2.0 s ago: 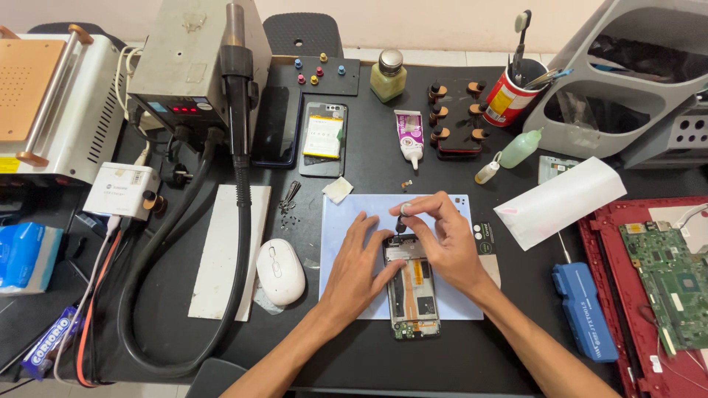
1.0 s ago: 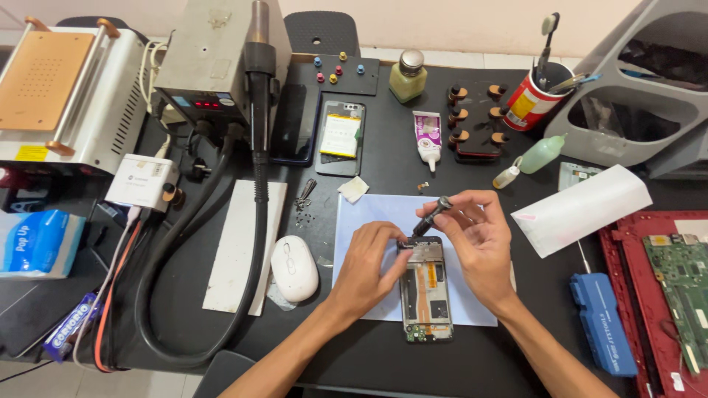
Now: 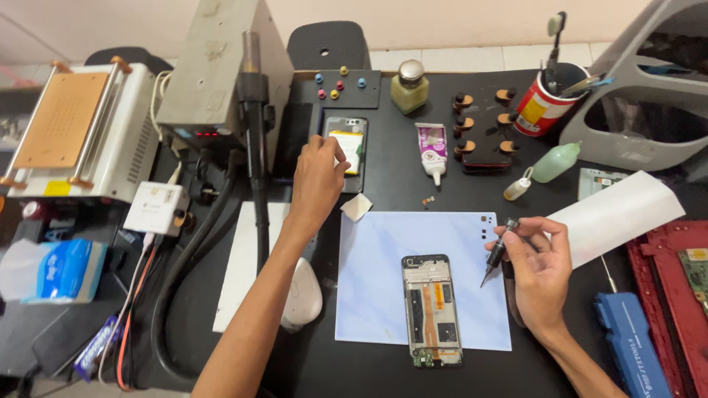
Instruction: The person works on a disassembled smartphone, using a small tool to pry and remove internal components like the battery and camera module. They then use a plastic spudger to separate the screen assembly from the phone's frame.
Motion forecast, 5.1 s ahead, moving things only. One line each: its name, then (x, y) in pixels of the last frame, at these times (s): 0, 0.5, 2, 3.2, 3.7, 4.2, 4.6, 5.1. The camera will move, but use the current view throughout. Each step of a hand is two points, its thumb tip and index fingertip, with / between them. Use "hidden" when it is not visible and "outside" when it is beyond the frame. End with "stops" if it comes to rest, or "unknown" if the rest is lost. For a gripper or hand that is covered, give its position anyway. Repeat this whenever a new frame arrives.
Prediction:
precision screwdriver: (498, 253) (492, 252) (492, 248) (534, 251) (442, 257) (434, 255) (432, 255) (430, 248)
black plastic speaker bracket: (346, 125) (346, 125) (349, 173) stops
left hand: (346, 165)/(339, 162) (362, 156)/(355, 142) (338, 178)/(347, 167) (421, 288)/(414, 243) (418, 287)/(406, 249) stops
right hand: (510, 238)/(523, 224) (499, 239)/(513, 224) (500, 234)/(514, 218) (525, 251)/(531, 234) (455, 260)/(463, 250) (444, 258)/(450, 249) (436, 257)/(440, 249) (430, 255)/(436, 246)

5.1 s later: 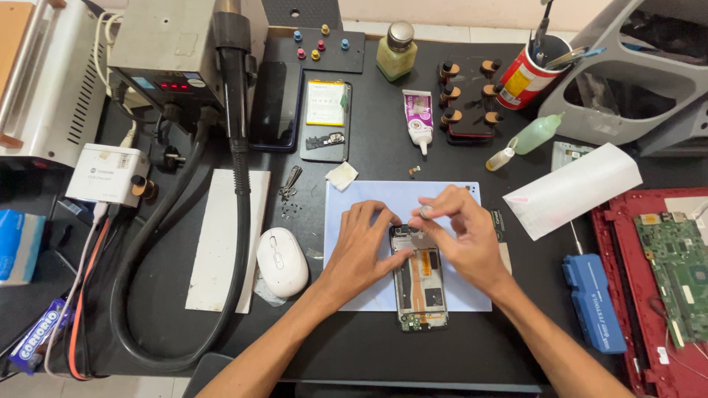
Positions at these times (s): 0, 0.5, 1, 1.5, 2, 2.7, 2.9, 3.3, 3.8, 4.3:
precision screwdriver: (421, 218) (419, 215) (421, 220) (418, 221) (432, 212) (513, 240) (516, 238) (517, 227) (510, 233) (517, 242)
silver and black motherboard cover plate: (410, 239) (410, 239) (410, 239) (410, 239) (410, 239) (410, 239) (410, 239) (410, 239) (410, 239) (430, 240)
left hand: (409, 256)/(395, 225) (410, 257)/(396, 224) (412, 256)/(399, 223) (412, 256)/(400, 225) (405, 241)/(401, 233) (320, 138)/(328, 136) (320, 140)/(327, 135) (330, 160)/(341, 144) (429, 256)/(431, 232) (427, 257)/(428, 233)
right hand: (421, 225)/(429, 215) (417, 225)/(428, 211) (418, 233)/(430, 215) (421, 230)/(423, 213) (454, 210)/(462, 198) (522, 236)/(543, 223) (524, 233)/(541, 220) (521, 226)/(532, 213) (506, 225)/(515, 207) (433, 282)/(439, 263)

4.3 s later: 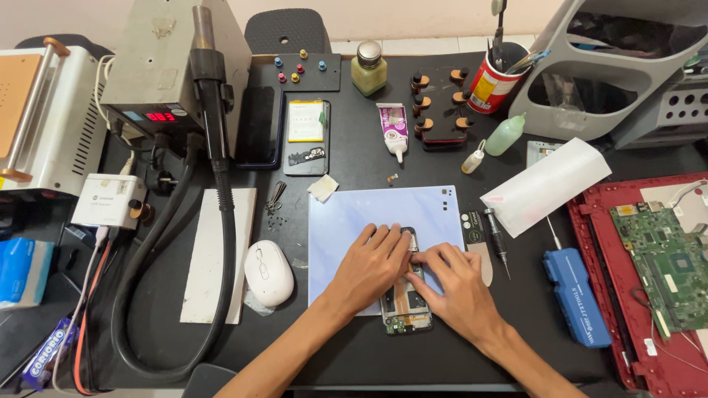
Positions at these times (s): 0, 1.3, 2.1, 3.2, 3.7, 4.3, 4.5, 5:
opened smartphone frame: (404, 283) (402, 286) (394, 279) (394, 279) (396, 280) (392, 265) stops
silver and black motherboard cover plate: (407, 241) (391, 240) (329, 182) (302, 125) stops
copper-shielded phone motherboard: hidden hidden (384, 242) (384, 242) (384, 242) (387, 227) stops
left hand: (404, 257)/(403, 234) (376, 239)/(384, 212) (324, 210)/(298, 187) (352, 219)/(354, 200) (360, 249)/(370, 218) (393, 261)/(389, 234) (388, 258)/(387, 234) (385, 257)/(389, 234)
right hand: (411, 281)/(416, 262) (403, 281)/(418, 263) (351, 182)/(352, 179) (397, 232)/(393, 218) (396, 342)/(410, 266) (386, 332)/(408, 262) (414, 272)/(428, 242) (398, 252)/(398, 235)

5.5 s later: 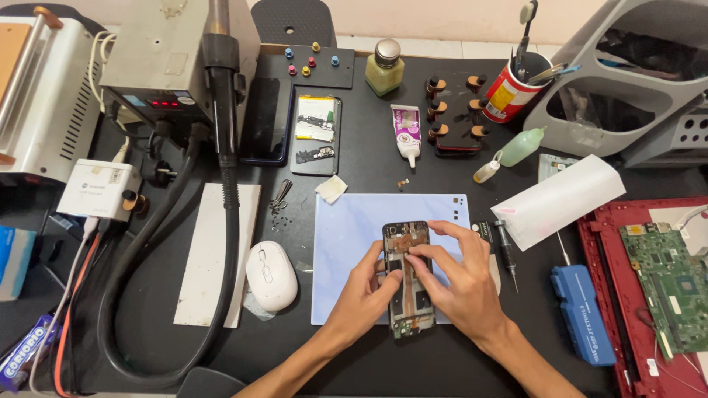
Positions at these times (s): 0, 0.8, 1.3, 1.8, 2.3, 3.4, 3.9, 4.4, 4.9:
opened smartphone frame: (409, 280) (410, 286) (410, 286) (406, 285) (407, 288) (397, 283) (397, 282) (397, 285) (391, 283)
copper-shielded phone motherboard: (406, 238) (415, 248) (414, 250) (409, 251) (413, 253) (401, 248) (399, 250) stops
left hand: (400, 272)/(407, 247) (405, 275)/(412, 257) (410, 276)/(413, 259) (407, 274)/(407, 262) (408, 277)/(409, 262) (393, 257)/(393, 251) stops
right hand: (414, 265)/(417, 252) (447, 247)/(450, 236) (431, 254)/(425, 236) (432, 256)/(423, 241) (438, 250)/(423, 243) (439, 254)/(437, 242) (427, 262)/(432, 257) (426, 263)/(436, 264) (421, 264)/(431, 239)

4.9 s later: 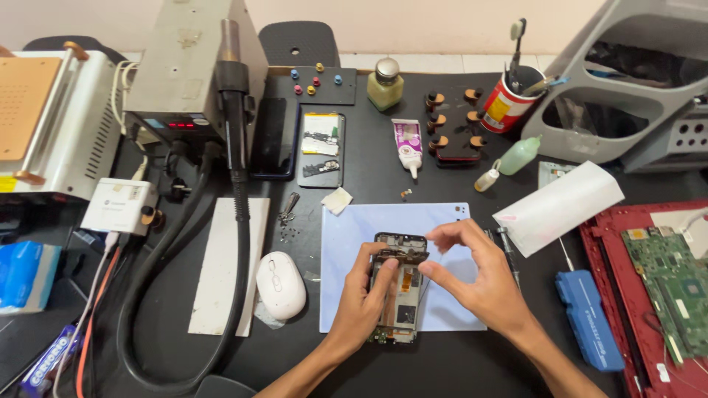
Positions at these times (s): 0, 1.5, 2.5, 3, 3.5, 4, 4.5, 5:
opened smartphone frame: (397, 289) (389, 268) (401, 290) stops
copper-shielded phone motherboard: (400, 255) (351, 147) (428, 275) (408, 270) (401, 265) (405, 271) (402, 266) (410, 271)
left hand: (393, 264)/(394, 257) (383, 250)/(375, 223) (395, 269)/(390, 244) (408, 279)/(408, 273) (403, 274)/(406, 261) (404, 279)/(408, 266) (402, 271)/(408, 264) (407, 278)/(413, 272)
right hand: (425, 268)/(434, 244) (368, 146)/(369, 145) (451, 287)/(448, 280) (434, 288)/(441, 269) (411, 267)/(412, 252) (416, 272)/(421, 259) (416, 272)/(413, 258) (419, 275)/(421, 262)

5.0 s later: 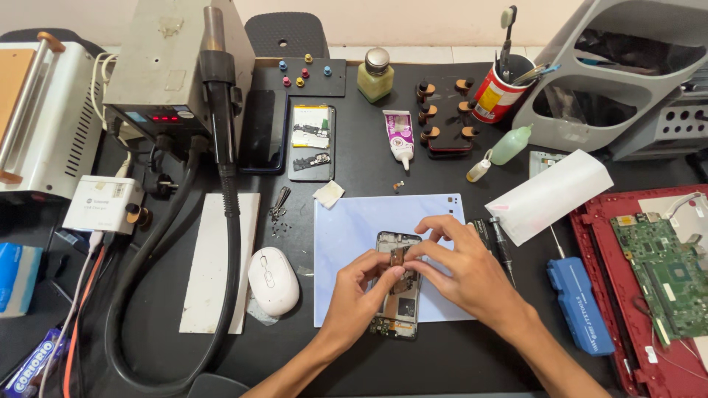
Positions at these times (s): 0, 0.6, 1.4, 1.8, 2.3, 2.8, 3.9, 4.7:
copper-shielded phone motherboard: (403, 265) (396, 260) (400, 258) (399, 259) (396, 258) (367, 238) (356, 233) (353, 228)
small camera module: hidden hidden hidden hidden hidden (404, 256) hidden (271, 134)
left hand: (400, 272)/(406, 266) (390, 261)/(397, 257) (400, 275)/(405, 259) (400, 274)/(405, 260) (394, 269)/(401, 259) (360, 239)/(370, 235) (350, 233)/(358, 229) (346, 227)/(356, 228)
right hand: (412, 269)/(413, 255) (414, 263)/(412, 250) (408, 264)/(412, 251) (409, 265)/(411, 255) (409, 264)/(412, 252) (425, 237)/(417, 228) (373, 187)/(375, 177) (283, 136)/(274, 136)

